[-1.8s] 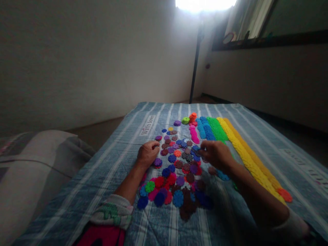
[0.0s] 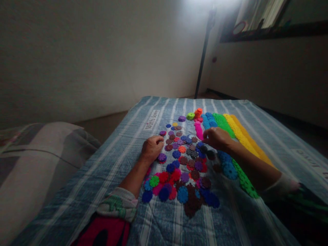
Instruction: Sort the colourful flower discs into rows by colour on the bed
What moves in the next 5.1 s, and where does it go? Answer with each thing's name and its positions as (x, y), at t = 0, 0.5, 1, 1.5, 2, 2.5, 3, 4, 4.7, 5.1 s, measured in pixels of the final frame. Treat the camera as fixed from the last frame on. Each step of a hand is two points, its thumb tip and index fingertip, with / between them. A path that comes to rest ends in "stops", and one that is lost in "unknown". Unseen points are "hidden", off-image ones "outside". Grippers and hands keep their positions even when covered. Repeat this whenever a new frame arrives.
light blue flower disc: (182, 195) (182, 195) (182, 195) (182, 195) (182, 195) (182, 195) (184, 196) (181, 192) (181, 194) (200, 160)
right hand: (205, 141)/(204, 141) (206, 183)/(202, 183) (199, 199)/(194, 201) (201, 199)/(197, 194) (202, 185)/(204, 187) (191, 200)/(190, 203) (188, 202)/(183, 193) (187, 196)/(180, 186) (189, 196)/(183, 196) (184, 200)/(177, 204)

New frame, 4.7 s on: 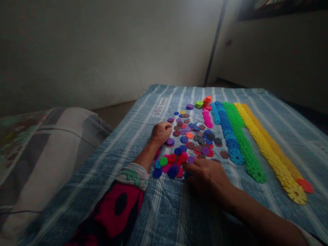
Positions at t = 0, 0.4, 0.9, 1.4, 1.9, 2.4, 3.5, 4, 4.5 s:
light blue flower disc: (187, 173) (206, 144) (224, 119) (216, 121) (216, 121) hidden (216, 125) stops
light blue flower disc: (158, 165) (158, 165) (158, 165) (158, 165) (158, 165) (158, 165) (158, 165) (166, 151) (173, 140)
right hand: (193, 175)/(188, 175) (189, 178)/(183, 181) (221, 123)/(218, 120) (216, 122)/(215, 120) (217, 123)/(215, 119) unknown

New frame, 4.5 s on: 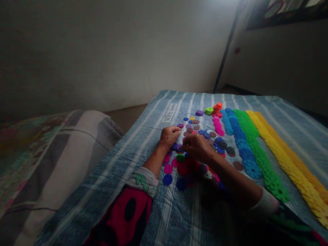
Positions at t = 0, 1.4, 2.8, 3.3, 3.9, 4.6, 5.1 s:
light blue flower disc: (184, 146) (224, 144) (234, 127) (232, 129) (229, 132) stops
left hand: (180, 132)/(183, 131) (187, 139)/(184, 133) (181, 136)/(183, 134) (179, 134)/(183, 132) (180, 135)/(183, 133) (175, 132)/(180, 129) (176, 132)/(180, 128)
right hand: (183, 147)/(183, 149) (221, 142)/(224, 148) (232, 127)/(230, 126) (215, 130)/(213, 131) (200, 141)/(199, 145) (195, 139)/(188, 137) (205, 130)/(203, 131)

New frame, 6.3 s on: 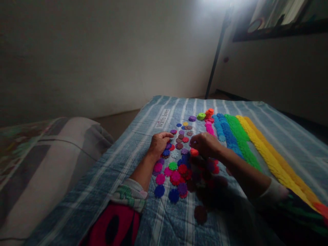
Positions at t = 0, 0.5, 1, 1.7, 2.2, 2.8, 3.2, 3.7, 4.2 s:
right hand: (193, 145)/(191, 147) (177, 154)/(176, 155) (193, 141)/(194, 142) (201, 136)/(201, 139) (202, 135)/(202, 137) (204, 135)/(203, 137) (205, 133)/(206, 136) (203, 137)/(204, 139) (203, 136)/(205, 136)

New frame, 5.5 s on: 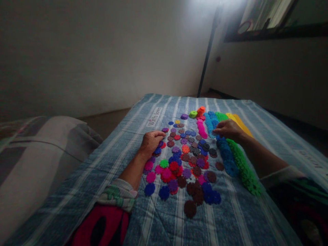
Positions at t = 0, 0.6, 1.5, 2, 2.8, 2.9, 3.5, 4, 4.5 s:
left hand: (163, 138)/(167, 136) (163, 138)/(166, 135) (163, 137)/(166, 135) (163, 138)/(166, 135) (162, 138)/(164, 136) (160, 137)/(163, 135) (160, 137)/(160, 134) (160, 132)/(159, 130) (159, 132)/(159, 130)
right hand: (213, 131)/(217, 134) (213, 136)/(212, 134) (194, 152)/(202, 150) (190, 161)/(198, 157) (200, 167)/(196, 164) (206, 164)/(199, 163) (212, 162)/(205, 163) (212, 172)/(210, 179) (211, 201)/(212, 188)

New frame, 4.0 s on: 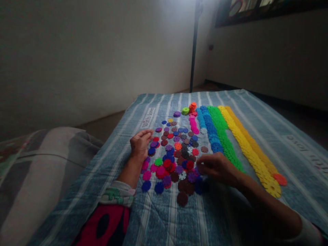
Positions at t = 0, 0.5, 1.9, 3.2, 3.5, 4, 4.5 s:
pale grey-blue flower disc: (182, 176) (182, 176) (180, 177) (205, 135) (202, 130) stops
right hand: (200, 167)/(199, 173) (202, 191)/(202, 180) (183, 179)/(184, 179) (207, 136)/(209, 141) (205, 129)/(208, 134) (197, 138)/(198, 140) (191, 150)/(187, 148)

